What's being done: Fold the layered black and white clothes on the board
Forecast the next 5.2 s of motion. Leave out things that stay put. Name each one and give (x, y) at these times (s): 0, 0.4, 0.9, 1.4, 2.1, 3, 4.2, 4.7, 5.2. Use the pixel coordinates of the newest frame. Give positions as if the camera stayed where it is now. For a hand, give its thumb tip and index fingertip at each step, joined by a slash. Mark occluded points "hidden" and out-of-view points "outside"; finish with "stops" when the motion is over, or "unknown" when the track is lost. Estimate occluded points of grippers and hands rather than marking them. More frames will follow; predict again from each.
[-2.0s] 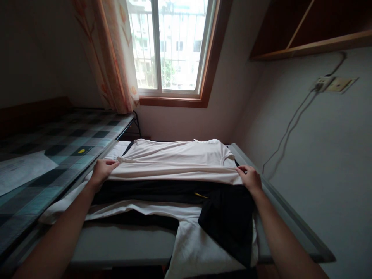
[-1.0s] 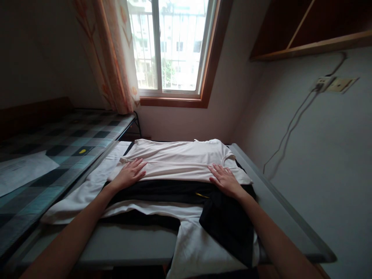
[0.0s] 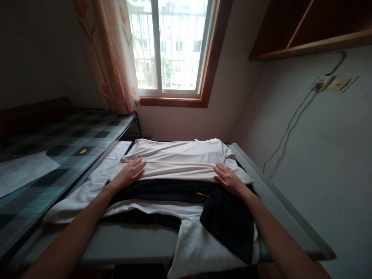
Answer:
left hand: (143, 171)/(146, 162) (142, 170)/(145, 163) (133, 166)/(135, 162) (132, 165)/(135, 161) (124, 163)/(121, 160) (121, 160)/(118, 164) (128, 160)/(129, 158) (144, 172)/(146, 163) (145, 173)/(146, 162)
right hand: (215, 175)/(212, 167) (233, 168)/(231, 163) (238, 167)/(242, 171) (238, 166)/(239, 169) (236, 167)/(236, 166) (236, 167)/(236, 168) (240, 165)/(238, 165) (217, 174)/(217, 166) (218, 174)/(217, 166)

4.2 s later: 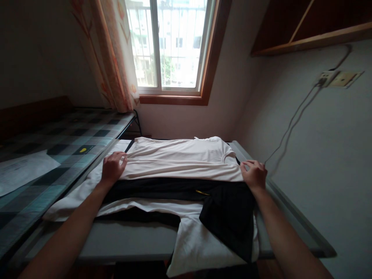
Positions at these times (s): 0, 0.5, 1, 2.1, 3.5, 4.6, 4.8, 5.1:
left hand: (127, 159)/(128, 157) (144, 171)/(146, 161) (144, 171)/(146, 161) (145, 170)/(149, 164) (126, 163)/(127, 159) (143, 169)/(144, 162) stops
right hand: (240, 163)/(239, 163) (217, 172)/(217, 164) (218, 172)/(217, 164) (225, 167)/(222, 166) (226, 170)/(224, 170) (241, 167)/(240, 164) (242, 168)/(239, 166) (236, 167)/(235, 167)

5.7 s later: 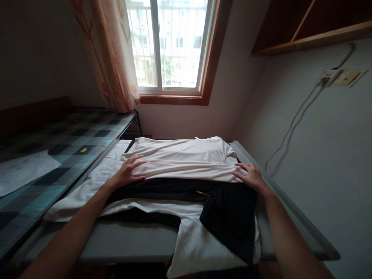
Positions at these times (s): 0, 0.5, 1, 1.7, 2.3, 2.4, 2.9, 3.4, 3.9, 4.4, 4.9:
left hand: (145, 177)/(147, 164) (145, 180)/(151, 172) (147, 174)/(148, 175) unknown
right hand: (234, 173)/(235, 167) (244, 184)/(236, 170) (244, 186)/(235, 172) (242, 177)/(241, 177) (247, 165)/(246, 165) (246, 166)/(245, 166) (247, 162)/(247, 168) (250, 163)/(251, 169) unknown

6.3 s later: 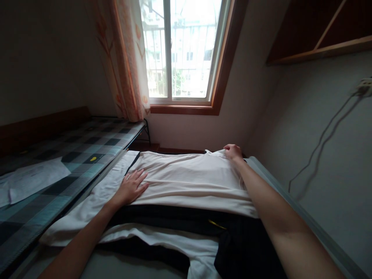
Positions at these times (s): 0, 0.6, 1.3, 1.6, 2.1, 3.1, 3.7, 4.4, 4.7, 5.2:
white T-shirt: (189, 180) (188, 180) (189, 179) (188, 180) (189, 180) (184, 181) (182, 181) (178, 181) (181, 181) (185, 181)
left hand: (148, 184)/(148, 174) (148, 183)/(148, 174) (148, 183)/(148, 174) (148, 183)/(148, 174) (148, 183)/(148, 174) (204, 161)/(205, 158) (208, 159)/(209, 157) (212, 164)/(213, 158) (219, 170)/(216, 165) (161, 155)/(161, 155)
right hand: (226, 151)/(223, 149) (220, 156)/(221, 157) (221, 155)/(216, 154) (219, 169)/(219, 172) (219, 167)/(221, 168) (228, 167)/(228, 164) (233, 167)/(230, 163) (236, 166)/(230, 159) (235, 168)/(233, 161) (236, 168)/(234, 162)

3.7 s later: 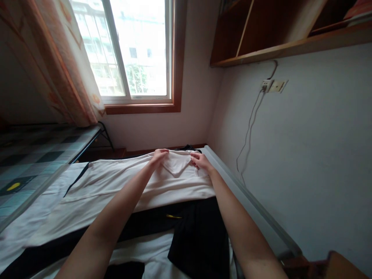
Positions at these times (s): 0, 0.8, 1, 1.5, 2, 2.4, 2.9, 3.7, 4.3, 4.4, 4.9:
left hand: (167, 155)/(170, 153) (172, 159)/(173, 153) (178, 164)/(177, 159) (117, 161)/(117, 161) unknown
right hand: (190, 158)/(188, 155) (193, 156)/(188, 152) (193, 158)/(191, 152) (193, 158)/(192, 153) (194, 153)/(193, 149) (195, 149)/(194, 149) (207, 170)/(207, 170) (208, 174)/(206, 175) (157, 180)/(162, 169) (161, 180)/(165, 169) (193, 171)/(198, 164)

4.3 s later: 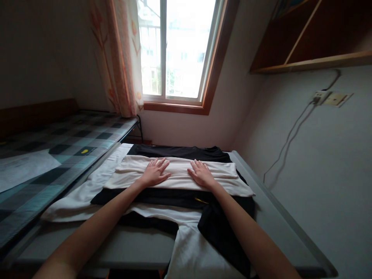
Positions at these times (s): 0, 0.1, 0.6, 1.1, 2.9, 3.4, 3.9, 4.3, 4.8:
white T-shirt: (177, 173) (178, 173) (178, 174) (177, 174) (176, 174) (177, 174) (185, 174) (190, 175) (192, 175)
left hand: (170, 175)/(170, 163) (168, 173)/(167, 162) (144, 166)/(140, 158) (124, 162)/(119, 159) (128, 163)/(124, 165) (130, 163)/(126, 163) unknown
right hand: (187, 170)/(190, 162) (190, 170)/(193, 163) (220, 170)/(224, 165) (226, 172)/(228, 168) stops

